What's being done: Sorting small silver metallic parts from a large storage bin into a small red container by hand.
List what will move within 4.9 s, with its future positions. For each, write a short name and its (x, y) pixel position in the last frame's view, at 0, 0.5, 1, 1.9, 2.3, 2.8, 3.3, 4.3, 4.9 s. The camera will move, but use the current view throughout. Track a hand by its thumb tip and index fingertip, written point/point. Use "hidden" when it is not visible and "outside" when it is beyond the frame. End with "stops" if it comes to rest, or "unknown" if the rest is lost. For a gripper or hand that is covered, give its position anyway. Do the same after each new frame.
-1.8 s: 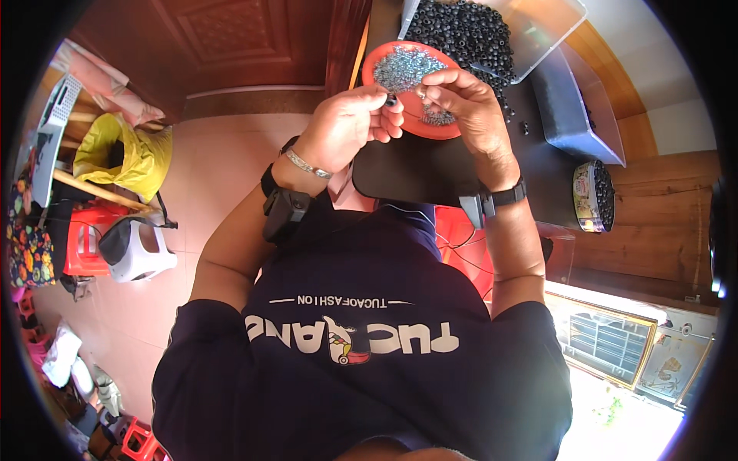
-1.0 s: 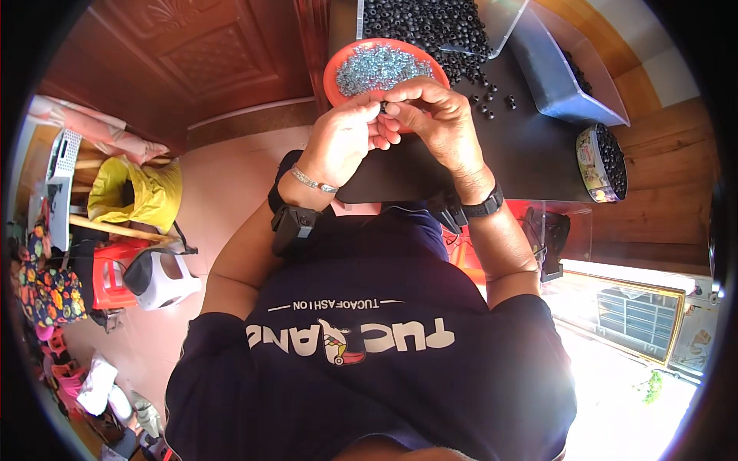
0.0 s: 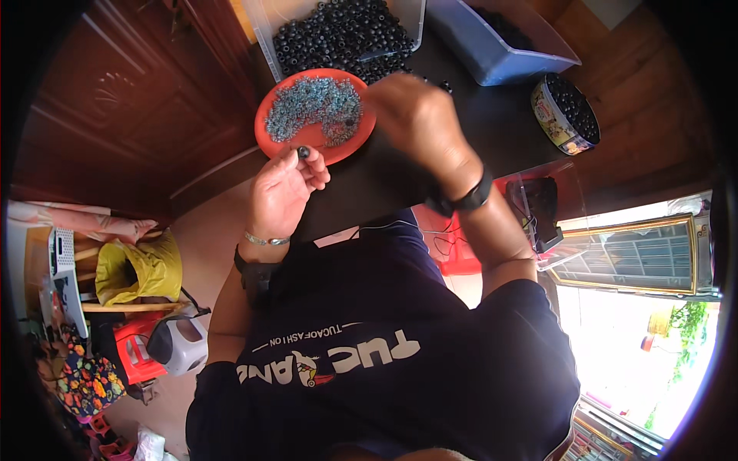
black plastic bead shell: (303, 152) (291, 174) (295, 173) (309, 163) (312, 149) (313, 153) (319, 154) hidden hidden
small black plastic insert: hidden hidden hidden (331, 122) (313, 139) (314, 146) (319, 151) hidden hidden
left hand: (287, 153)/(310, 154) (281, 174)/(297, 177) (282, 172)/(301, 176) (292, 161)/(312, 168) (293, 151)/(319, 144) (298, 150)/(321, 146) (303, 152)/(322, 142) (292, 162)/(312, 167) (284, 166)/(304, 171)
right hand: (374, 104)/(371, 91) (416, 67)/(417, 63) (415, 76)/(413, 70) (341, 116)/(325, 114) (321, 135)/(307, 132) (321, 148)/(310, 136) (320, 165)/(316, 142) (430, 42)/(428, 36) (392, 99)/(390, 92)

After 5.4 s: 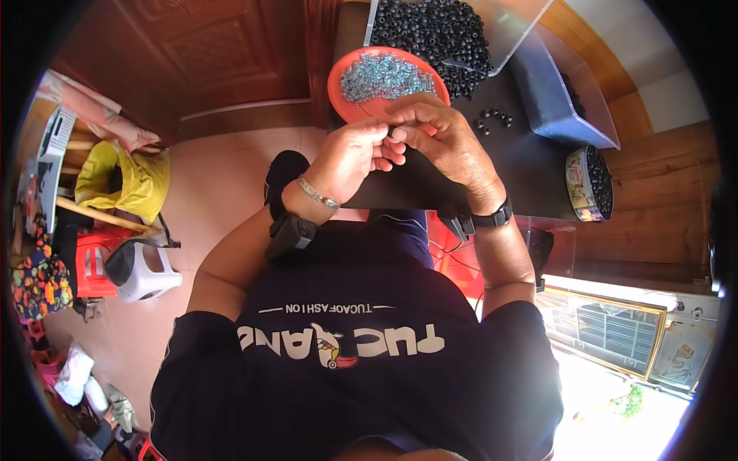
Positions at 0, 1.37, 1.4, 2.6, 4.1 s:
black plastic bead shell: (390, 130) (353, 128) (354, 128) (374, 110) (389, 90)
left hand: (379, 124)/(399, 132) (339, 125)/(354, 131) (339, 126)/(354, 131) (362, 107)/(377, 109) (378, 84)/(383, 95)
right hand: (398, 135)/(394, 122) (405, 118)/(402, 109) (401, 119)/(399, 110) (398, 94)/(392, 97) (405, 92)/(403, 85)

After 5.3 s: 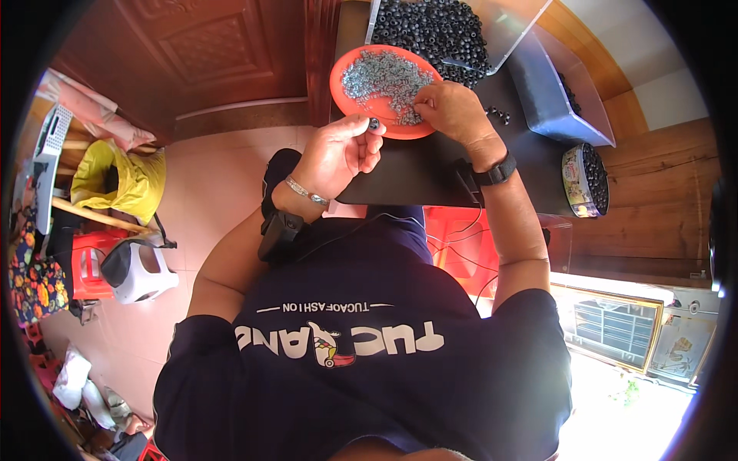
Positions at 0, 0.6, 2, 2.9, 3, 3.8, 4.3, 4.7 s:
black plastic bead shell: (374, 123) (383, 115) (391, 120) (392, 116) (392, 115) (401, 116) hidden hidden
small black plastic insert: hidden (410, 87) (394, 114) (394, 112) (394, 112) (401, 114) hidden hidden
left hand: (362, 119)/(379, 131) (368, 108)/(389, 122) (377, 112)/(397, 127) (375, 104)/(393, 104) (373, 103)/(393, 104) (375, 105)/(401, 113) (370, 110)/(387, 127) (364, 113)/(380, 130)
right hand: (420, 107)/(422, 102) (421, 86)/(405, 79) (406, 115)/(388, 106) (384, 126)/(395, 104) (384, 126)/(395, 104) (404, 121)/(412, 103) (569, 69)/(578, 58) (476, 125)/(482, 119)

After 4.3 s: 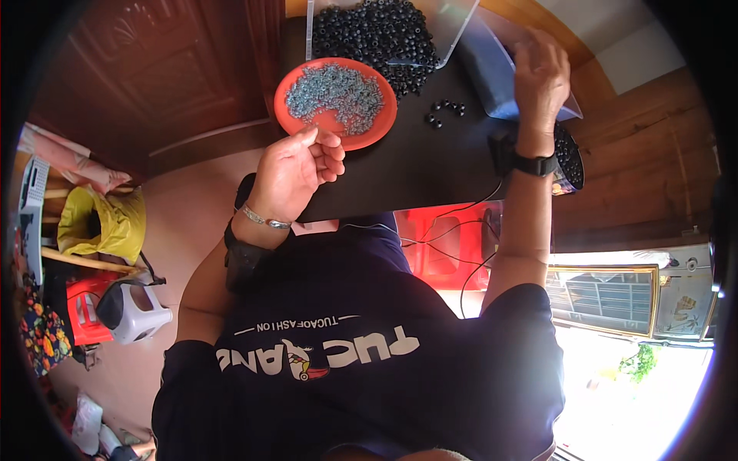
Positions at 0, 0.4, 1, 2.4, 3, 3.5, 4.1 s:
black plastic bead shell: hidden hidden (350, 134) (316, 151) (308, 149) (313, 145) (304, 147)
left hand: (311, 129)/(330, 142) (307, 132)/(325, 146) (328, 130)/(352, 145) (301, 147)/(316, 155) (294, 144)/(309, 149) (299, 140)/(317, 144) (292, 142)/(311, 145)
right hand: (514, 46)/(522, 32) (431, 120)/(436, 114) (356, 144)/(351, 125) (380, 100)/(377, 92) (319, 121)/(313, 117) (316, 137)/(308, 131) (312, 152)/(310, 143)

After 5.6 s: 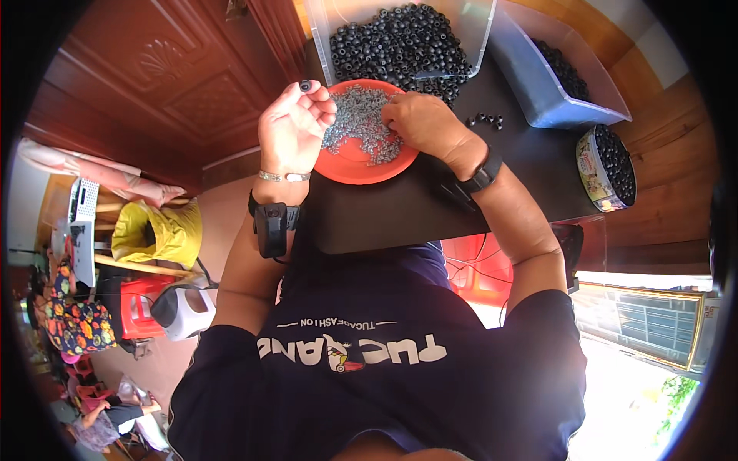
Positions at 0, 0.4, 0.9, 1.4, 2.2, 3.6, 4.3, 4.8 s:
black plastic bead shell: (306, 85) (317, 118) (364, 109) (374, 108) (380, 118) (376, 114) stops
small black plastic insert: hidden (390, 104) (380, 113) (393, 96) (382, 112) (377, 110) (376, 113) (375, 116)
left hand: (292, 87)/(309, 90) (304, 116)/(323, 121) (350, 103)/(368, 111) (360, 103)/(376, 111) (367, 110)/(388, 121) (363, 108)/(377, 110) (363, 109)/(381, 110) (356, 114)/(380, 113)
right hand: (394, 123)/(394, 121) (396, 106)/(388, 102) (387, 114)/(377, 107) (402, 93)/(389, 91) (391, 109)/(378, 109) (378, 128)/(377, 100) stops

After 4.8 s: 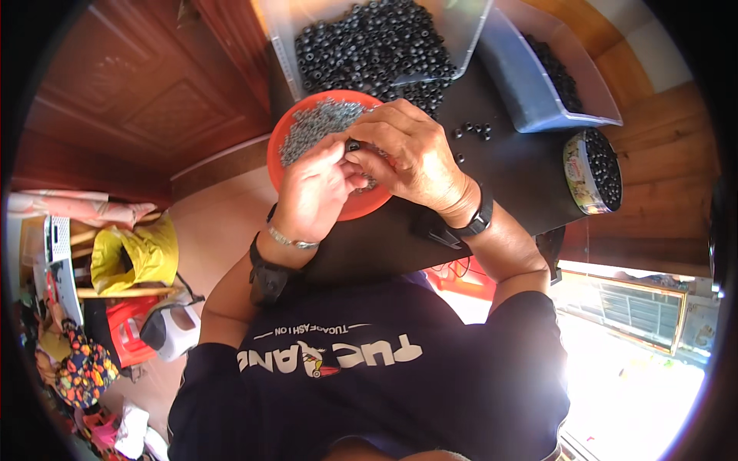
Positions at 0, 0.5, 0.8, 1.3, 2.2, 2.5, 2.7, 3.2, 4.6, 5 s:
black plastic bead shell: hidden hidden hidden hidden (334, 156) (333, 155) (332, 158) (324, 163) (277, 182) (284, 188)
left hand: (331, 141)/(359, 137) (310, 143)/(333, 148) (309, 149)/(331, 155) (314, 147)/(335, 154) (322, 152)/(341, 154) (322, 152)/(339, 160) (322, 154)/(337, 165) (310, 155)/(327, 162) (261, 178)/(283, 188) (266, 185)/(289, 195)
right hand: (361, 154)/(359, 131) (526, 42)/(527, 29) (433, 99)/(431, 90) (420, 101)/(422, 93) (343, 164)/(336, 148) (343, 162)/(338, 146) (343, 167)/(337, 151) (352, 154)/(357, 145) stops

